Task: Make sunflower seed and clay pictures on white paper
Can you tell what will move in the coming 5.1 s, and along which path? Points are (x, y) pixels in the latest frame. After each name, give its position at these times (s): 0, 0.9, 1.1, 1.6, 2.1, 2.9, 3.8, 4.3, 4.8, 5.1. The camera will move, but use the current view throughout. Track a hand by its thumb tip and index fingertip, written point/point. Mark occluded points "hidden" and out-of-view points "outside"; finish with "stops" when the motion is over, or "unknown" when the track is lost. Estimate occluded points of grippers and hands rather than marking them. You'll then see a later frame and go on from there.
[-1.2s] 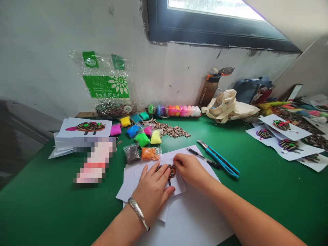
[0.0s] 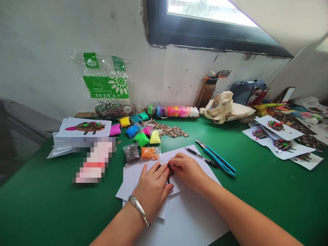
striped sunflower seed: hidden hidden hidden hidden hidden (175, 132) (173, 166) (175, 169) (173, 168) (173, 166)
left hand: (168, 184)/(172, 170) (168, 185)/(171, 171) (168, 184)/(171, 170) (168, 184)/(171, 169) (168, 183)/(171, 170) (162, 176)/(165, 167) (167, 184)/(171, 170) (167, 185)/(172, 171) (166, 185)/(172, 171) (165, 182)/(169, 168)
right hand: (173, 166)/(167, 166) (172, 166)/(166, 169) (176, 165)/(170, 162) (176, 165)/(173, 169) (177, 164)/(173, 168) (177, 136)/(175, 138) (177, 165)/(176, 171) (179, 166)/(178, 171) (178, 168)/(177, 173) (178, 165)/(174, 167)

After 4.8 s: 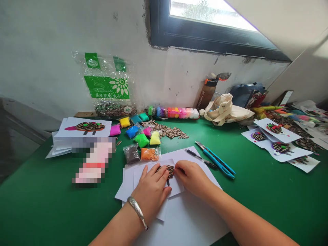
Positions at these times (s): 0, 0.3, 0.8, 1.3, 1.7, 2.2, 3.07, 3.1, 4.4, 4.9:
white card with seed-and-clay hedgehog: (163, 178) (163, 178) (160, 179) (161, 181) (161, 180) (161, 180) (155, 184) stops
left hand: (166, 186)/(172, 173) (165, 183)/(169, 169) (158, 181)/(160, 168) (158, 181)/(162, 171) (161, 184)/(162, 168) (163, 186)/(164, 169) (144, 171)/(149, 164) (143, 170)/(148, 163) (136, 165)/(140, 161) (137, 163)/(141, 160)
right hand: (178, 169)/(177, 175) (178, 166)/(174, 168) (172, 167)/(167, 169) (171, 169)/(165, 168) (173, 167)/(168, 169) (172, 169)/(168, 171) (176, 173)/(169, 175) (176, 173)/(170, 176) (168, 181)/(164, 183) (160, 139)/(156, 142)

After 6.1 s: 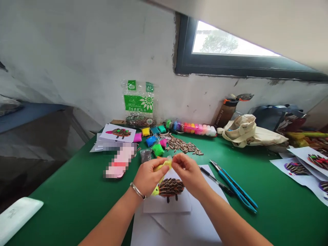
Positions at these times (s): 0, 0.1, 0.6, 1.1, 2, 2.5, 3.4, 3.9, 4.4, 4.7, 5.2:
bag of pale yellow clay: (163, 166) (163, 169) (147, 161) stops
bag of bright green clay: (158, 150) (158, 150) (154, 148) (172, 153) (164, 175) (164, 177) (165, 176) (164, 177) (164, 175) stops
left hand: (170, 166)/(169, 160) (168, 167)/(168, 163) (146, 155)/(146, 152) (156, 162)/(153, 151) (167, 173)/(171, 167) (170, 175)/(173, 172) (167, 176)/(171, 173) (167, 176)/(171, 172) (169, 176)/(173, 169) (167, 173)/(170, 170) (166, 177)/(171, 169)
right hand: (173, 164)/(173, 166) (173, 165)/(172, 168) (154, 150)/(157, 147) (173, 152)/(172, 152) (173, 171)/(166, 165) (173, 173)/(168, 171) (174, 171)/(168, 171) (173, 172)/(168, 172) (173, 172)/(170, 175) (173, 173)/(168, 176) (171, 168)/(169, 178)

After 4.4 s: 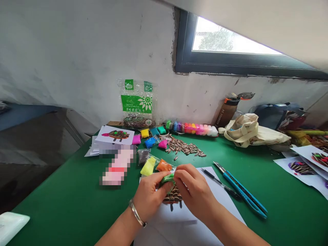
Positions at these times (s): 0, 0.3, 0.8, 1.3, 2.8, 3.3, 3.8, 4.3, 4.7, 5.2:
bag of bright green clay: (168, 181) (167, 178) (169, 179) (169, 182) (169, 184) (169, 187) (169, 189) (167, 186) (167, 185) (164, 180)
left hand: (173, 182)/(176, 174) (171, 178)/(173, 175) (169, 182)/(174, 174) (165, 184)/(172, 178) (172, 185)/(178, 176) (173, 183)/(177, 175) (173, 183)/(176, 176) (170, 180)/(173, 174) (170, 179)/(172, 173) (165, 175)/(167, 169)
right hand: (177, 177)/(173, 181) (177, 178)/(172, 182) (175, 173)/(173, 185) (173, 184)/(168, 184) (180, 184)/(178, 192) (180, 184)/(178, 187) (174, 178)/(176, 182) (175, 181)/(173, 186) (177, 173)/(171, 171) (181, 170)/(177, 171)

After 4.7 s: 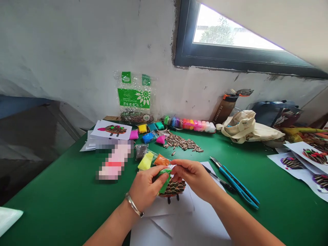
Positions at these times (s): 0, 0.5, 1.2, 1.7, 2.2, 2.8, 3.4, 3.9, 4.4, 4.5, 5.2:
bag of bright green clay: (165, 179) (161, 174) (161, 173) (162, 174) (161, 174) (161, 174) (161, 173) (161, 174) (166, 183) (168, 183) (171, 186)
small ball of green clay: hidden (175, 160) (184, 173) (179, 179) (176, 179) (169, 184) (171, 186) stops
left hand: (167, 174)/(170, 168) (162, 170)/(164, 164) (163, 169)/(164, 163) (163, 169)/(165, 163) (163, 169)/(165, 163) (163, 170)/(165, 164) (162, 170)/(165, 164) (163, 169)/(166, 164) (171, 177)/(173, 170) (173, 180)/(175, 171) (178, 184)/(180, 188)
right hand: (174, 167)/(169, 165) (179, 165)/(174, 165) (184, 173)/(187, 183) (181, 178)/(185, 189) (179, 181)/(176, 186) (172, 184)/(169, 189) (179, 190)/(174, 194) (180, 189)/(174, 193) (184, 180)/(175, 175) (183, 181)/(175, 179) (185, 176)/(183, 182)

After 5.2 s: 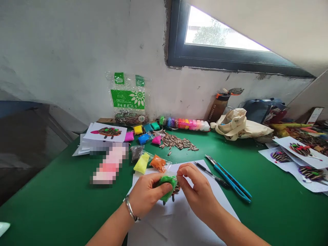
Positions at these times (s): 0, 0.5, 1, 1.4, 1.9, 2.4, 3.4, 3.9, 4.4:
bag of bright green clay: (167, 187) (165, 180) (168, 181) (168, 180) (168, 181) (169, 182) (153, 168) stops
left hand: (174, 184)/(175, 188) (167, 181)/(171, 178) (167, 182)/(168, 179) (167, 181)/(169, 177) (167, 182)/(170, 179) (168, 183)/(172, 179) (156, 169)/(157, 163) (153, 167)/(153, 163) (154, 167)/(152, 159)
right hand: (181, 176)/(179, 182) (177, 176)/(173, 180) (174, 176)/(170, 181) (170, 183)/(169, 183) (173, 183)/(172, 183) (175, 180)/(174, 184) (183, 164)/(183, 174) (181, 168)/(179, 170) (179, 170)/(176, 173)

